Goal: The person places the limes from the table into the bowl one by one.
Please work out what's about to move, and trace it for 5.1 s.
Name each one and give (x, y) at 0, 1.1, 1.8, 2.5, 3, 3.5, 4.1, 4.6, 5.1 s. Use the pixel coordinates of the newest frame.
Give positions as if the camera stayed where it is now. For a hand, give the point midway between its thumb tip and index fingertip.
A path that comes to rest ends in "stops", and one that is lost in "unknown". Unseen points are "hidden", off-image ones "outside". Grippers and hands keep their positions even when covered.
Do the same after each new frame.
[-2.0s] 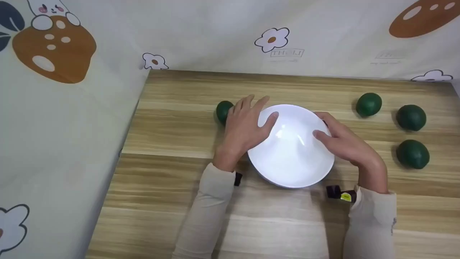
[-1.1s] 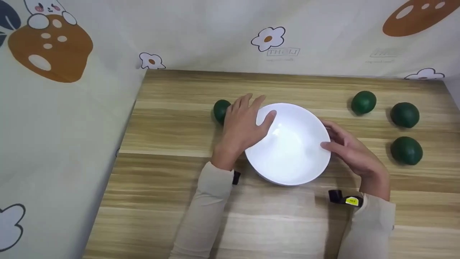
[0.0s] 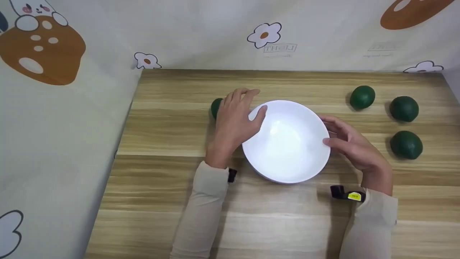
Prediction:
left hand: (259, 101) (249, 98) (244, 99) (237, 103) (235, 105) (234, 106) (228, 108) stops

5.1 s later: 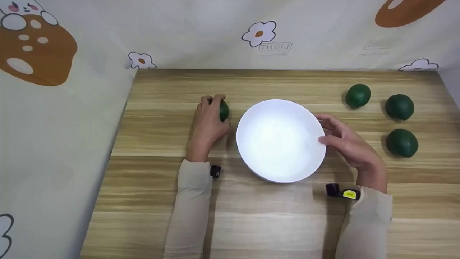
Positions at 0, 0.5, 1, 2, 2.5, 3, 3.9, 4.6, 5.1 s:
dark green lime: (219, 110) (219, 110) (218, 110) (219, 107) (219, 105) (220, 105) (222, 102) (223, 100) (226, 100)
left hand: (223, 110) (223, 111) (222, 111) (223, 109) (223, 106) (224, 105) (225, 102) (227, 101) (230, 101)

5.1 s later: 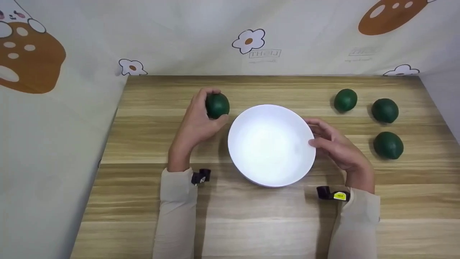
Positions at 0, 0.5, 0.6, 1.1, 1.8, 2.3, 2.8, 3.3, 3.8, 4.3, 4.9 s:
dark green lime: (217, 106) (223, 107) (223, 107) (226, 108) (229, 110) (232, 111) (237, 114) (242, 116) (251, 120) (257, 122) (261, 123)
left hand: (221, 107) (226, 108) (226, 108) (229, 110) (232, 113) (235, 114) (240, 117) (246, 119) (255, 124) (262, 126) (266, 129)

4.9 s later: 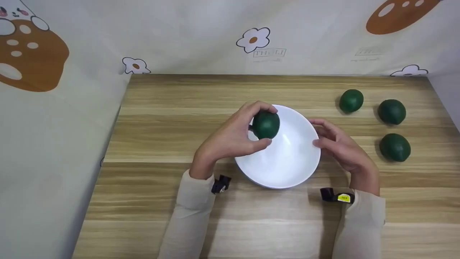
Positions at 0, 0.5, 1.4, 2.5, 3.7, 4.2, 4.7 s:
dark green lime: (266, 124) (265, 125) (266, 127) (269, 150) stops
left hand: (270, 129) (269, 130) (271, 133) (270, 132) (266, 128) (259, 124) (248, 122)

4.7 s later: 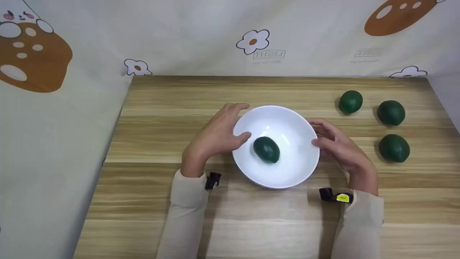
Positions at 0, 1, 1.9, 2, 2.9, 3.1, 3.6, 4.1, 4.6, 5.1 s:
left hand: (247, 122) (244, 130) (240, 132) stops
right hand: (304, 133) (304, 133) (304, 133) (304, 134) (303, 134) (304, 133) (303, 132) (307, 128) (313, 124) (316, 126)

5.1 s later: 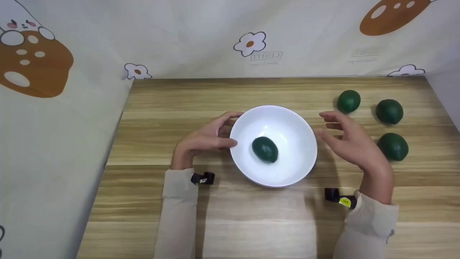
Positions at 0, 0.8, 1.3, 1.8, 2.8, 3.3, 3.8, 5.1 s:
right hand: (314, 125) (315, 121) (319, 121) (338, 118) (369, 116) (377, 120) (381, 126) (379, 136)

